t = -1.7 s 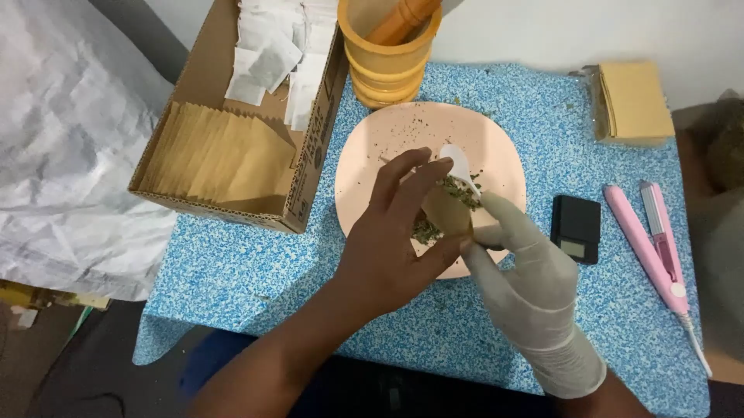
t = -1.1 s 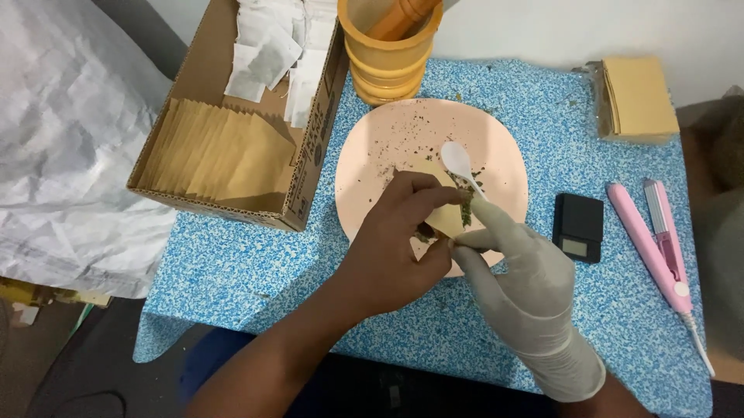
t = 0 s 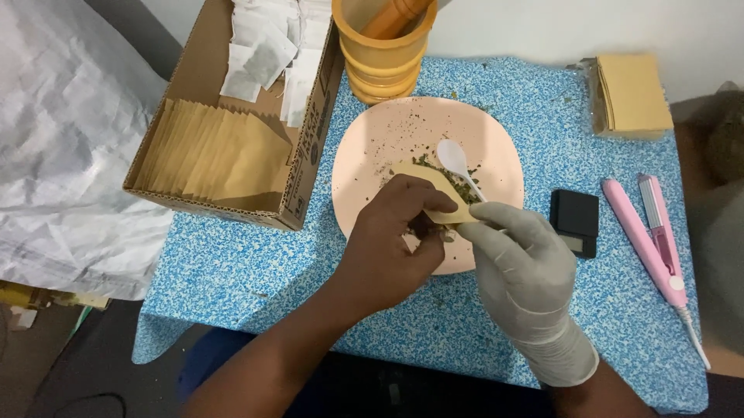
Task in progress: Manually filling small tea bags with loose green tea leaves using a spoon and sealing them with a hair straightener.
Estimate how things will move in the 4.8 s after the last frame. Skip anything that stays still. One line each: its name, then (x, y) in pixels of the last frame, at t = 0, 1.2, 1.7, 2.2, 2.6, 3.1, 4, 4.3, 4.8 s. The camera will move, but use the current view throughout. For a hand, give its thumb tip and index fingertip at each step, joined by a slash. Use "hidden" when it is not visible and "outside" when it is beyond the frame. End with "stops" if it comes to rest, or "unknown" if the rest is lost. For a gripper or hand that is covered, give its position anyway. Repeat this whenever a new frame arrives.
brown paper pouch: (432, 194) (436, 220) (443, 222) (443, 229) (453, 226) (449, 238) (431, 247) (434, 265) (455, 234)
left hand: (437, 238)/(453, 210) (432, 216)/(434, 213) (425, 211)/(436, 207) (425, 212)/(433, 205) (417, 212)/(433, 198) (405, 266)/(447, 177) (420, 271)/(449, 209) (425, 289)/(461, 226) (395, 220)/(422, 191)
right hand: (477, 223)/(467, 222) (463, 227)/(477, 224) (462, 238)/(477, 221) (457, 247)/(455, 217) (457, 244)/(461, 218) (470, 229)/(488, 243) (457, 263)/(469, 272) (459, 274)/(437, 264) (473, 268)/(481, 248)

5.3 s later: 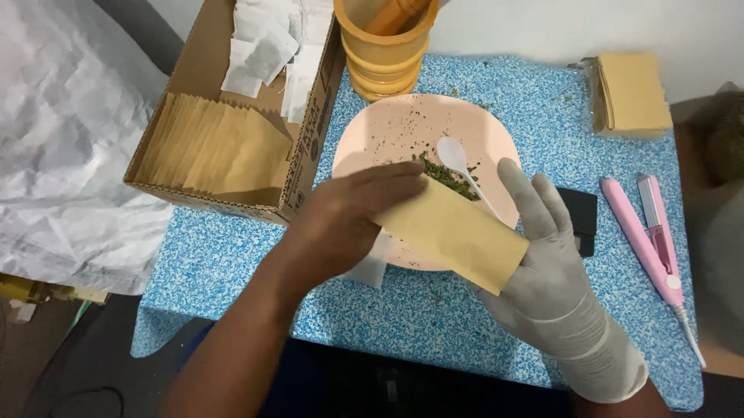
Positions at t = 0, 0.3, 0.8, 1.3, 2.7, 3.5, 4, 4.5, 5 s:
brown paper pouch: (451, 232) (454, 222) (452, 223) (431, 265) (363, 196) (436, 221) (439, 225) (438, 224) (440, 231)
filled white tea bag: (370, 262) (370, 262) (370, 262) hidden (345, 270) (511, 230) (510, 225) (496, 231) (485, 238)
left hand: (383, 205)/(423, 186) (401, 230)/(415, 183) (403, 238)/(400, 193) (403, 280)/(442, 213) (368, 245)/(368, 153) (430, 240)/(441, 178) (428, 260)/(445, 182) (429, 251)/(442, 180) (435, 262)/(443, 184)
right hand: (471, 255)/(455, 238) (463, 251)/(469, 227) (458, 255)/(460, 223) (474, 267)/(437, 271) (365, 242)/(377, 222) (556, 231)/(566, 187) (545, 227)/(565, 186) (525, 237)/(550, 192) (511, 239)/(529, 192)

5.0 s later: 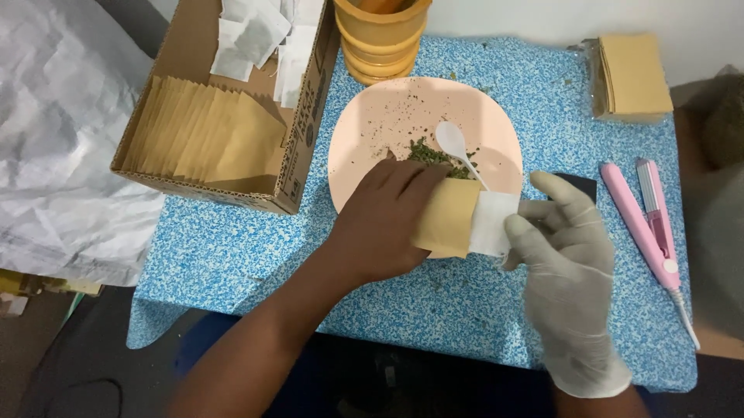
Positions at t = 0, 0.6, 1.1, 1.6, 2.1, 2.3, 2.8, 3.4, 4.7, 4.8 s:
brown paper pouch: (442, 217) (444, 228) (443, 254) (446, 271) (444, 271) (451, 260) stops
left hand: (437, 249)/(445, 169) (428, 261)/(456, 180) (433, 287)/(471, 216) (428, 290)/(495, 237) (428, 287)/(497, 242) (415, 261)/(475, 216) (435, 267)/(484, 215) (419, 249)/(474, 217) (444, 278)/(483, 214) (442, 280)/(481, 214)
right hand: (514, 224)/(533, 177) (501, 237)/(502, 211) (466, 265)/(476, 257) (451, 266)/(473, 271) (453, 274)/(481, 283) (462, 253)/(475, 253) (459, 242)/(481, 261) (464, 255)/(475, 257) (465, 292)/(476, 282) (474, 282)/(481, 275)

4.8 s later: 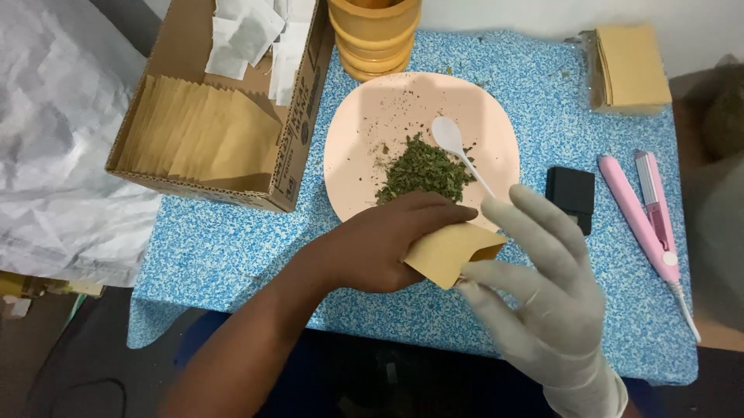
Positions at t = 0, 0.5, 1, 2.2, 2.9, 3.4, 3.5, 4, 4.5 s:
filled white tea bag: hidden hidden hidden hidden (473, 264) (472, 249) stops
left hand: (436, 277)/(475, 209) (433, 271)/(474, 209) (436, 279)/(471, 216) (437, 275)/(473, 228) (431, 273)/(472, 221) (429, 265)/(468, 208) (431, 265)/(468, 209) (427, 274)/(469, 215) (426, 271)/(466, 215)
right hand: (466, 279)/(473, 271) (477, 264)/(475, 260) (503, 242)/(471, 257) (497, 252)/(499, 274) (520, 259)/(491, 255) (460, 308)/(479, 275) (457, 291)/(467, 266) (480, 264)/(478, 255) (524, 251)/(505, 251)

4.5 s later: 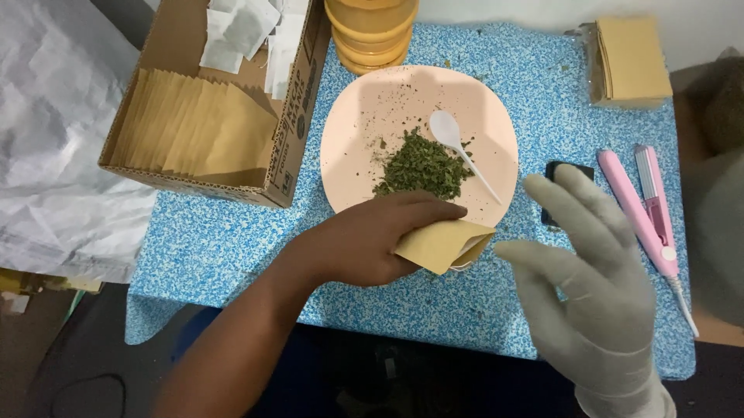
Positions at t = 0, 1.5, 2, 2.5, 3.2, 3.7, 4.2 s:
brown paper pouch: (437, 244) (439, 255) (442, 268) (444, 269) (440, 252) stops
left hand: (423, 267)/(464, 210) (425, 281)/(474, 217) (419, 281)/(477, 227) (420, 274)/(476, 227) (419, 262)/(465, 206) (430, 271)/(473, 218) (429, 272)/(471, 216)
right hand: (522, 246)/(503, 246) (451, 274)/(470, 262) (453, 282)/(465, 265) (447, 273)/(463, 262) (484, 281)/(490, 257) (483, 275)/(479, 262) (498, 287)/(501, 272)

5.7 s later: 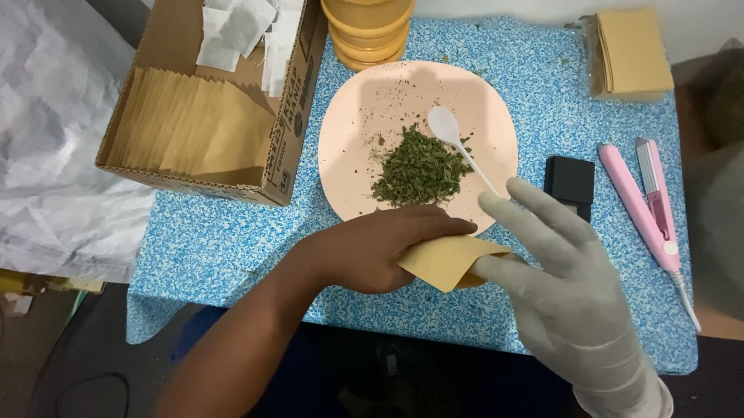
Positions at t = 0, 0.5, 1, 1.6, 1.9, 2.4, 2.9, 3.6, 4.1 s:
brown paper pouch: (444, 260) (442, 260) (442, 257) (440, 244) (448, 206) (465, 221) (457, 217) (438, 203) (439, 206)
pink hair straightener: (644, 204) (644, 204) (644, 204) (644, 204) (644, 204) (644, 204) (644, 204) (651, 185) (658, 186)
left hand: (418, 276)/(473, 225) (416, 277)/(475, 227) (414, 270)/(469, 222) (411, 266)/(467, 201) (439, 243)/(445, 150) (454, 223)/(445, 214) (442, 202)/(435, 211) (430, 190)/(430, 178) (433, 189)/(430, 191)
right hand: (507, 253)/(482, 264) (496, 252)/(485, 270) (508, 257)/(478, 260) (527, 250)/(514, 236) (486, 249)/(513, 174) (498, 226)/(531, 169) (489, 211)/(521, 163) (621, 193)/(652, 197) (624, 198)/(663, 174)

